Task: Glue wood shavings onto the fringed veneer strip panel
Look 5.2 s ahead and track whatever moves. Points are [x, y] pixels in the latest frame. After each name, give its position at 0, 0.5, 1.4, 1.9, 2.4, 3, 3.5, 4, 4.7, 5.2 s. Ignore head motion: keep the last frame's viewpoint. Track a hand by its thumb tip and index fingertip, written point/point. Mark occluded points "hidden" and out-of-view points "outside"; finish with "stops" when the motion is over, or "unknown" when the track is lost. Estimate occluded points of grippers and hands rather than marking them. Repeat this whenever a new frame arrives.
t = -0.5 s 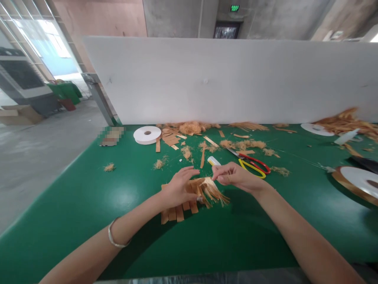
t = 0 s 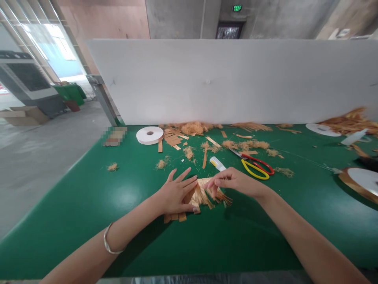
left hand: [199, 212]/[203, 182] [199, 208]/[206, 185] [214, 181]/[215, 172] [215, 184]/[216, 175] [213, 181]/[208, 166] [207, 180]/[209, 176] [200, 211]/[205, 183] [200, 219]/[206, 186] unknown
right hand: [212, 181]/[207, 190] [214, 164]/[210, 169] [217, 163]/[214, 170] [216, 167]/[212, 174] [223, 164]/[218, 171] [218, 162]/[214, 170] [214, 165]/[209, 172] [218, 174]/[224, 173] [208, 139]/[198, 139] [211, 152]/[212, 158]

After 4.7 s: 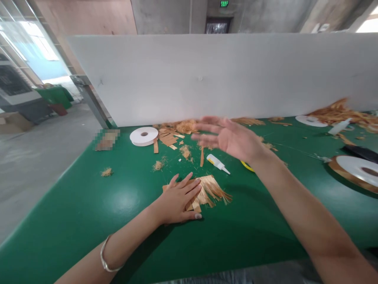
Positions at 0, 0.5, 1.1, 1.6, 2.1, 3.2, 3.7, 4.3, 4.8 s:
scissors with red and yellow handles: [247, 166] [247, 166] [247, 166] [247, 166] [247, 166] [247, 166] [247, 166] [247, 166] [259, 155]
right hand: [206, 137]/[196, 138] [210, 150]/[211, 156] [218, 163]/[214, 161] [209, 157]/[208, 168] [199, 161]/[204, 167] [200, 159]/[191, 159] [208, 149]/[205, 146] [253, 151]/[250, 150] [262, 161]/[261, 158]

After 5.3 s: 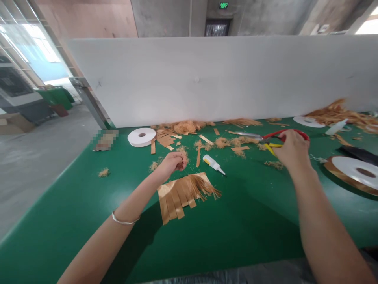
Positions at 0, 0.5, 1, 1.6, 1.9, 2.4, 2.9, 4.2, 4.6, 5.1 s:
scissors with red and yellow handles: [266, 140] [244, 146] [220, 176] [217, 179] [217, 180] [216, 180] [217, 180] [241, 156] [243, 159] [243, 159]
tuft of thin tan shavings: [184, 159] [182, 160] [181, 158] [181, 159] [180, 161] [180, 160] [181, 161] [178, 156] [176, 159] [175, 155]
left hand: [183, 164]/[184, 164] [181, 165]/[183, 165] [181, 162]/[182, 163] [182, 164]/[182, 164] [182, 165]/[180, 164] [182, 166]/[179, 165] [183, 167]/[181, 165] [178, 155]/[178, 160] [184, 153]/[180, 164] [173, 146]/[182, 152]
right hand: [272, 146]/[276, 139] [240, 149]/[247, 146] [227, 178]/[226, 172] [222, 181]/[226, 177] [222, 181]/[226, 178] [223, 181]/[225, 178] [222, 181]/[225, 178] [237, 152]/[237, 153] [179, 163]/[176, 153] [180, 154]/[178, 150]

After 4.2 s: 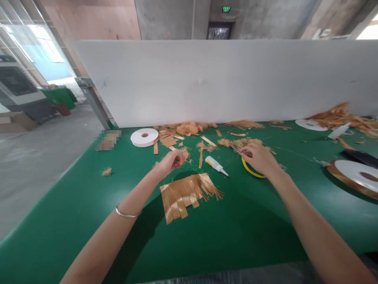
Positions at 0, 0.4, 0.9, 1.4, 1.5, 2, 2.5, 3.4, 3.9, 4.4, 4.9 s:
tuft of thin tan shavings: [184, 155] [182, 158] [181, 154] [197, 147] stops
left hand: [182, 155]/[183, 160] [188, 154]/[185, 164] [178, 146]/[186, 152] [170, 149]/[174, 150] [169, 149]/[172, 150] [184, 190]/[185, 187] [183, 195]/[186, 191] [186, 192]/[191, 175] [192, 191]/[189, 176] stops
right hand: [241, 153]/[240, 154] [184, 163]/[180, 153] [184, 154]/[182, 150] [199, 146]/[199, 148] [206, 148]/[205, 142] [201, 178]/[188, 182] [198, 197]/[195, 198] [191, 185]/[191, 189] [193, 183]/[195, 187] [197, 177]/[200, 183] [200, 174]/[201, 179]

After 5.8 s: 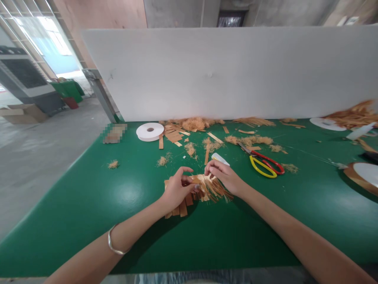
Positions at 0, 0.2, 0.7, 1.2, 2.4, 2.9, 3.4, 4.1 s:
scissors with red and yellow handles: [258, 159] [258, 159] [264, 160] [269, 161] [221, 171] [219, 172] [219, 173] [253, 149]
left hand: [198, 185]/[193, 174] [198, 185]/[193, 174] [198, 181]/[190, 174] [194, 174]/[185, 169] [193, 166]/[182, 162] stops
right hand: [209, 167]/[208, 172] [213, 161]/[214, 166] [245, 159]/[242, 157] [274, 165]/[272, 164] [216, 175]/[227, 174] [214, 178]/[228, 176] [216, 176]/[227, 177] [256, 155]/[258, 158]

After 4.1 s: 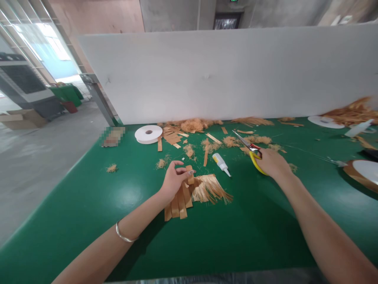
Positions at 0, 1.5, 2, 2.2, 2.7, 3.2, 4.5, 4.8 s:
scissors with red and yellow handles: [252, 150] [259, 160] stops
left hand: [194, 170]/[182, 165] [202, 183]/[192, 174] stops
right hand: [255, 156]/[258, 158] [200, 177]/[200, 181] [202, 175]/[202, 179] [204, 172]/[205, 176] [210, 161]/[212, 166] [202, 178]/[202, 183] [210, 168]/[208, 171] [202, 178]/[201, 184]

